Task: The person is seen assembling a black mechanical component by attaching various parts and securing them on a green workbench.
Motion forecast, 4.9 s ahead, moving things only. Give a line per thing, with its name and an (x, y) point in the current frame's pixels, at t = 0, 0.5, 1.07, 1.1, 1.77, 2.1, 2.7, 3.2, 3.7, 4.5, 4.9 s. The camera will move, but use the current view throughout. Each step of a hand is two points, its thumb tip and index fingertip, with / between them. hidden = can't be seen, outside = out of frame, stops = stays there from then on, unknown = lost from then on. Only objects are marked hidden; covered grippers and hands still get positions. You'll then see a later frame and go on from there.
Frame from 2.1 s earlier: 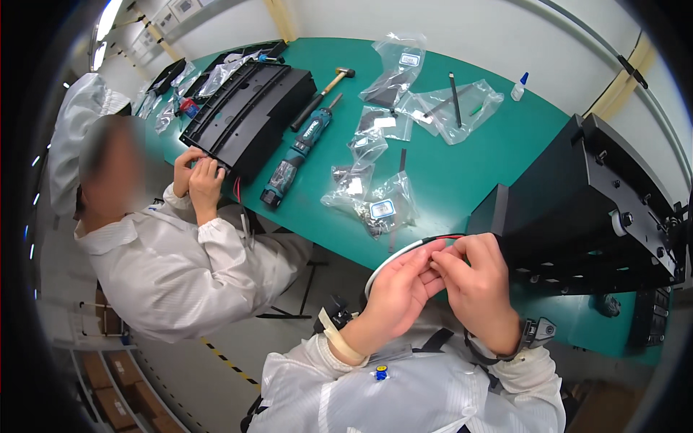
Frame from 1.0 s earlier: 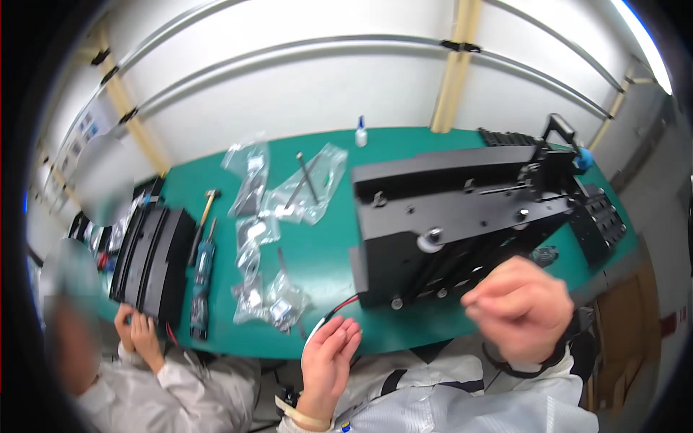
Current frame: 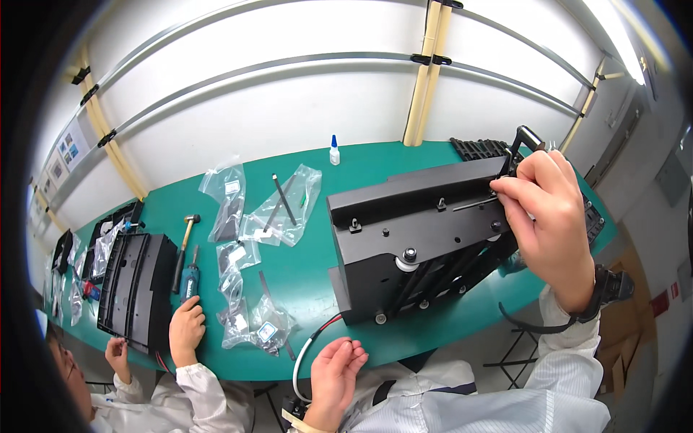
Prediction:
left hand: (343, 345)/(348, 339) (368, 344)/(376, 340) (380, 344)/(397, 334) (379, 344)/(397, 334) (375, 352)/(380, 335) (366, 347)/(376, 333) (361, 335)/(379, 331) (356, 336)/(387, 329) (344, 340)/(381, 325) (353, 345)/(363, 331) (347, 345)/(364, 322)
right hand: (508, 197)/(509, 187) (438, 337)/(424, 335) (407, 354)/(396, 340) (408, 356)/(396, 340) (464, 199)/(463, 193) (461, 202)/(460, 193) (416, 350)/(401, 347) (390, 352)/(374, 339) (397, 355)/(383, 343) (387, 217)/(377, 214) (391, 352)/(368, 344)

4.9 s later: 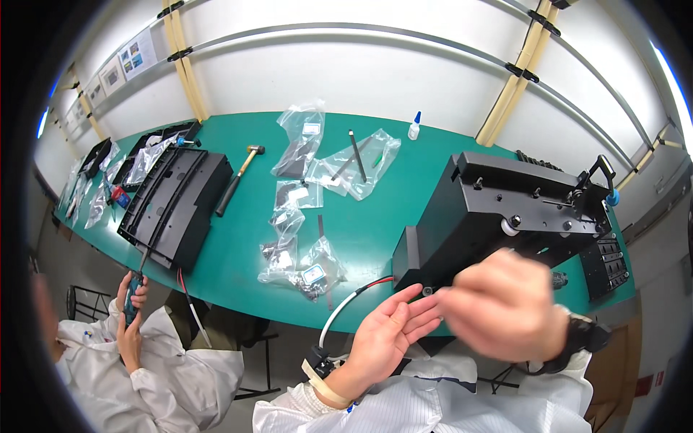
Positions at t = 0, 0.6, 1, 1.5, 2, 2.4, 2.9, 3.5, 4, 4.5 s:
left hand: (402, 302)/(418, 287) (427, 320)/(444, 299) (429, 324)/(444, 303) (382, 335)/(392, 300) (353, 277)/(355, 253) (328, 278)/(330, 259) (338, 270)/(334, 244) (458, 107)/(501, 139) (466, 80)/(531, 129) (415, 116)/(442, 138)
right hand: (463, 310)/(454, 293) (437, 330)/(433, 322) (442, 335)/(446, 331) (573, 307)/(581, 302) (592, 141)/(586, 143) (564, 184)/(558, 185) (563, 187)/(557, 191) (583, 153)/(581, 126) (564, 195)/(552, 165) (553, 152)/(556, 142)

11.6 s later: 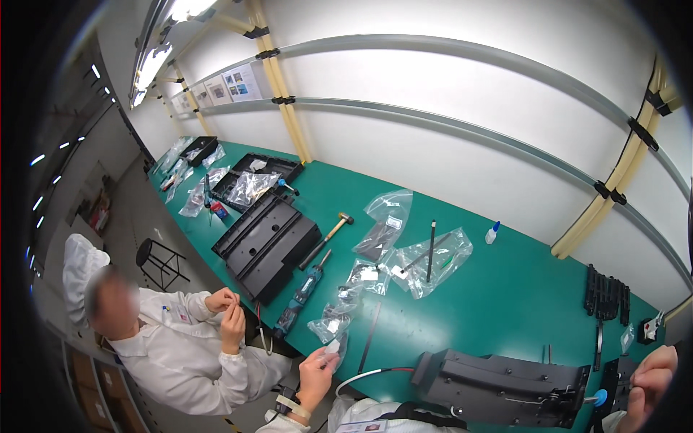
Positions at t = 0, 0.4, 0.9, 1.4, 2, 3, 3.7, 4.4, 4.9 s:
small clear zip bag of black fasteners: (348, 297) (348, 297) (348, 297) (348, 297) (348, 297) (348, 297) (348, 295) (397, 280) (465, 289)
left hand: (335, 359)/(335, 355) (329, 352)/(330, 348) (358, 350)/(364, 344) (435, 343)/(444, 337) (444, 344)/(461, 343) (340, 331)/(346, 326) (342, 311)/(341, 298) (383, 301)/(401, 286) (463, 320)/(475, 283)
right hand: (629, 387)/(640, 374) (577, 382)/(581, 373) (535, 369)/(538, 360) (467, 357)/(464, 347) (472, 351)/(476, 345) (468, 365)/(456, 356) (522, 387)/(514, 371) (514, 339)/(520, 322) (478, 294)/(490, 280)

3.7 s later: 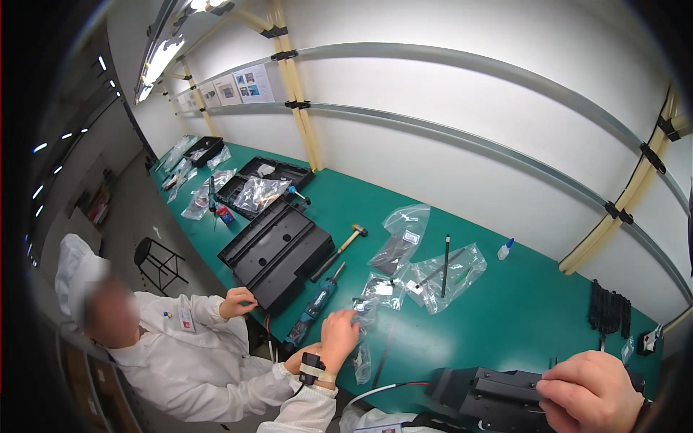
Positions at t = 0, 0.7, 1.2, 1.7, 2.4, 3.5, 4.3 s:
small clear zip bag of black fasteners: (364, 310) (423, 298) (500, 310) (511, 284) (456, 336) (456, 335) (414, 335)
left hand: (356, 325)/(355, 312) (406, 318)/(424, 304) (492, 338)/(505, 304) (476, 334)/(483, 317) (433, 322)/(457, 317) (430, 326)/(452, 320) (398, 331)/(418, 323)
right hand: (553, 399)/(549, 386) (547, 356)/(553, 341) (509, 315)/(520, 301) (512, 309)/(512, 299) (483, 338)/(464, 338) (488, 331)/(484, 323) (496, 366)/(491, 363)

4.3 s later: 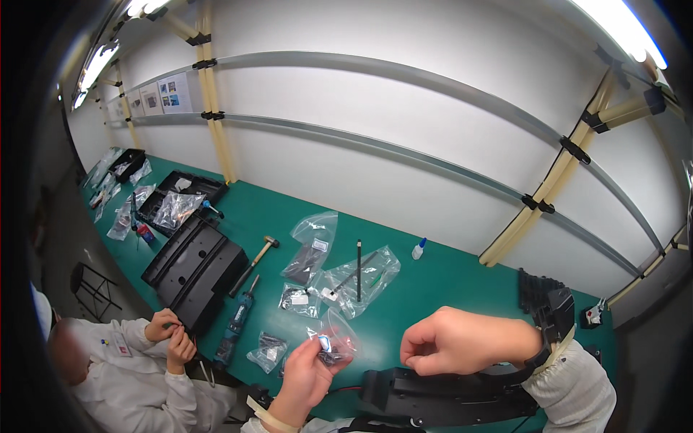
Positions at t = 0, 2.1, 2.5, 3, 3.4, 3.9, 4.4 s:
small clear zip bag of black fasteners: (331, 341) (345, 348) (372, 342) (383, 341) (398, 345) (393, 340) (402, 340)
left hand: (316, 338)/(335, 329) (329, 345)/(346, 337) (348, 335)/(372, 326) (361, 332)/(385, 323) (374, 331)/(397, 320) (370, 330)/(395, 321) (377, 331)/(401, 323)
right hand: (415, 365)/(411, 362) (468, 370)/(461, 368) (417, 350)/(416, 338) (414, 346)/(404, 337) (410, 354)/(403, 346) (417, 350)/(415, 340) (438, 345)/(435, 336)

